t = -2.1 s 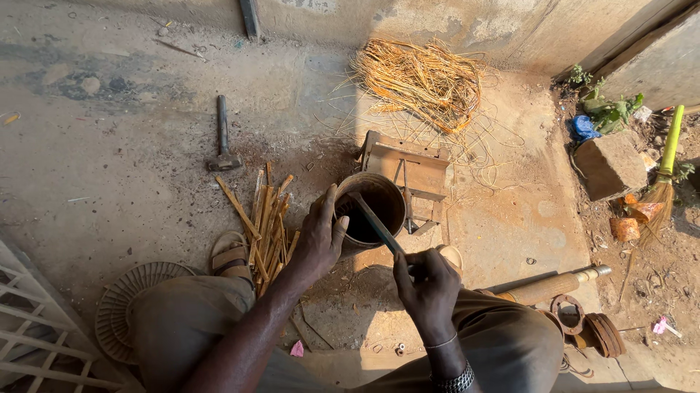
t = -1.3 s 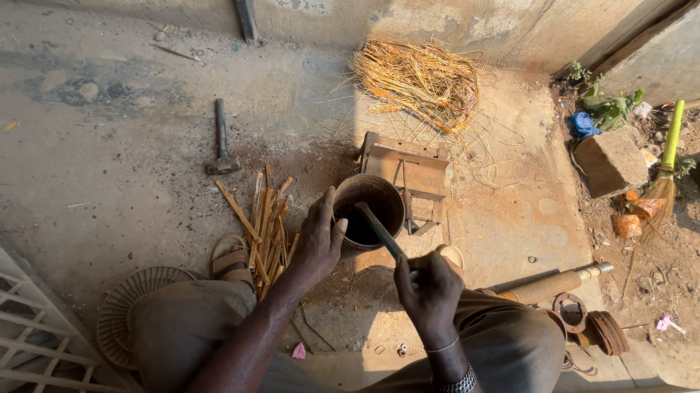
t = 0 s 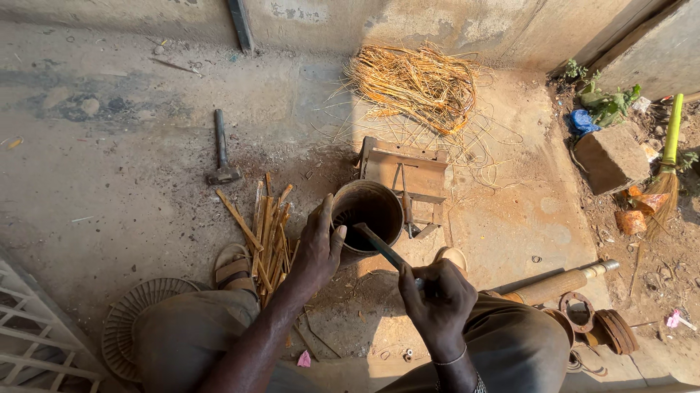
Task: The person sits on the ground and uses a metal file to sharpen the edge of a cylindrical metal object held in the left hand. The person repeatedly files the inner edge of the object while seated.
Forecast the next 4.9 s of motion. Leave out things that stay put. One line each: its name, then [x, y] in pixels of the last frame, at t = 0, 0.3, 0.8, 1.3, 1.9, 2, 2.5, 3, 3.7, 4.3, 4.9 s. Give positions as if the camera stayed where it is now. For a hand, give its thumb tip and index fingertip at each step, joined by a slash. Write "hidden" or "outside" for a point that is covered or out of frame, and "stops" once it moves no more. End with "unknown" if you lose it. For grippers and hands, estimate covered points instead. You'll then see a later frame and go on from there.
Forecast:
flat metal file: [386, 251] [386, 247] [386, 249] [390, 247] [386, 249] [374, 234] [375, 235] [383, 247] [380, 246] [379, 252] [373, 241]
right hand: [402, 260]/[415, 275] [402, 261]/[414, 275] [402, 258]/[414, 273] [412, 258]/[424, 275] [400, 265]/[413, 281] [393, 265]/[406, 276] [395, 262]/[406, 276] [400, 264]/[414, 287] [392, 265]/[403, 283] stops

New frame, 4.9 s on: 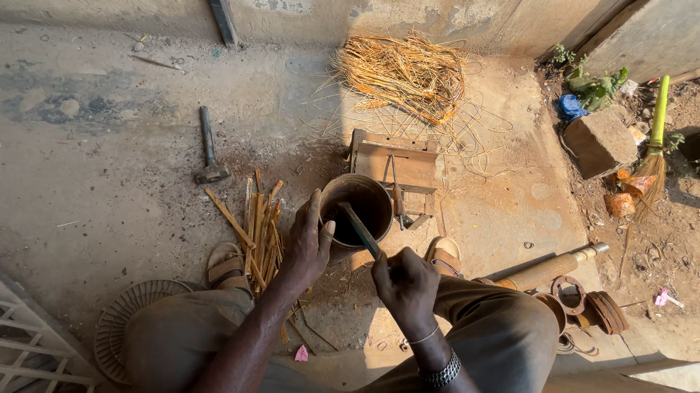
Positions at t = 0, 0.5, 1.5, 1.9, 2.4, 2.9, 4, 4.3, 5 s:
flat metal file: [364, 235] [372, 241] [373, 241] [365, 228] [372, 237] [379, 243] [377, 240] [371, 234] [374, 239]
right hand: [381, 254]/[397, 272] [389, 250]/[399, 268] [385, 254]/[400, 271] [380, 254]/[393, 265] [389, 254]/[402, 272] [393, 253]/[405, 271] [395, 252]/[406, 269] [396, 253]/[407, 269] [388, 253]/[400, 267]

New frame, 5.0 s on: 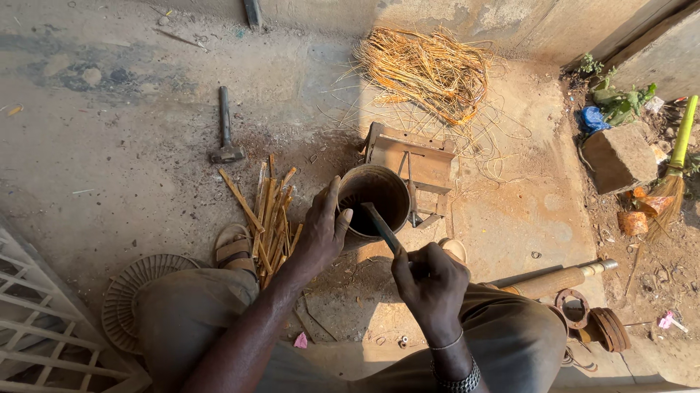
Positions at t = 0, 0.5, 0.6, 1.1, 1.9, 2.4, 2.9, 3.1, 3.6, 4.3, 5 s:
flat metal file: [386, 233] [383, 226] [388, 234] [388, 232] [378, 225] [375, 222] [389, 244] [383, 238] [382, 236] [376, 236] [389, 247]
left hand: [349, 211]/[335, 177] [348, 210]/[334, 177] [348, 213]/[333, 178] [347, 211]/[333, 177] [346, 211]/[332, 177] [340, 209]/[326, 175] [336, 209]/[322, 175] [334, 210]/[321, 176] [334, 208]/[319, 174] [335, 209]/[321, 175] [340, 211]/[326, 177]
right hand: [399, 248]/[410, 262] [396, 248]/[409, 263] [405, 247]/[414, 264] [401, 247]/[413, 265] [388, 242]/[400, 252] [378, 244]/[386, 238] [393, 274]/[397, 276] [392, 279]/[400, 278] [389, 271]/[395, 271] [384, 275]/[392, 280] [391, 282]/[402, 288]

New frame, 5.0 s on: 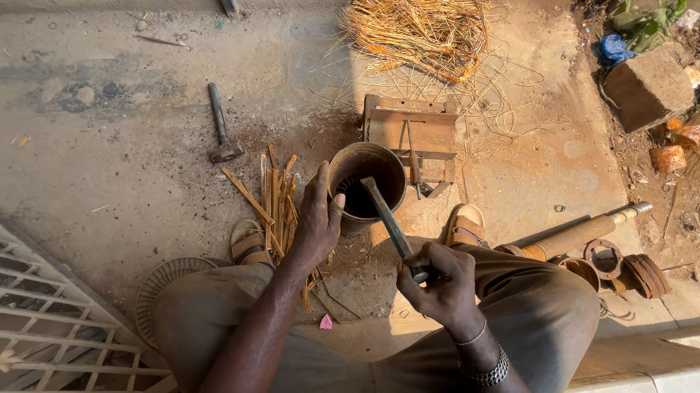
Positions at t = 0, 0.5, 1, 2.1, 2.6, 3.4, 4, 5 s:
flat metal file: [392, 226] [393, 226] [391, 224] [381, 205] [386, 211] [388, 218] [380, 205] [375, 200]
right hand: [398, 260]/[410, 266] [401, 259]/[412, 265] [399, 258]/[412, 263] [396, 255]/[411, 257] [401, 253]/[412, 255] [399, 244]/[411, 249] [391, 234]/[406, 240] [397, 235]/[408, 240]

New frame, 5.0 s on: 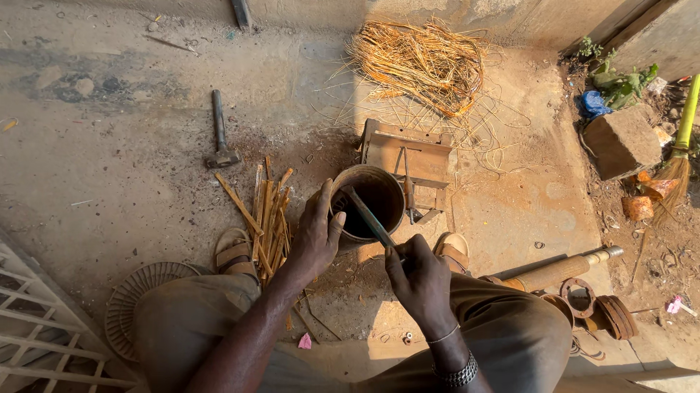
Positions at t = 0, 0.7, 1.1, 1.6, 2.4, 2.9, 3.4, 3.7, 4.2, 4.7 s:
flat metal file: [372, 221] [380, 234] [379, 225] [374, 221] [373, 222] [375, 221] [382, 230] [374, 225] [382, 232] [383, 237]

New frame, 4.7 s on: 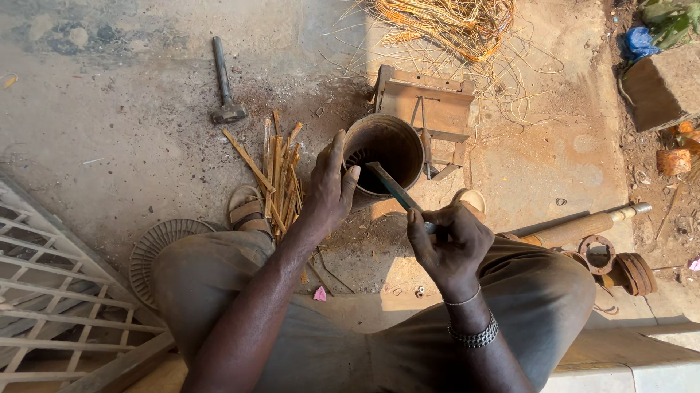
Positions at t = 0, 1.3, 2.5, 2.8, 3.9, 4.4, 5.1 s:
right hand: [411, 203]/[426, 217] [408, 208]/[421, 218] [400, 227]/[410, 236] [397, 233]/[406, 240] [386, 248]/[402, 257] [393, 242]/[405, 249] [384, 247]/[399, 250]

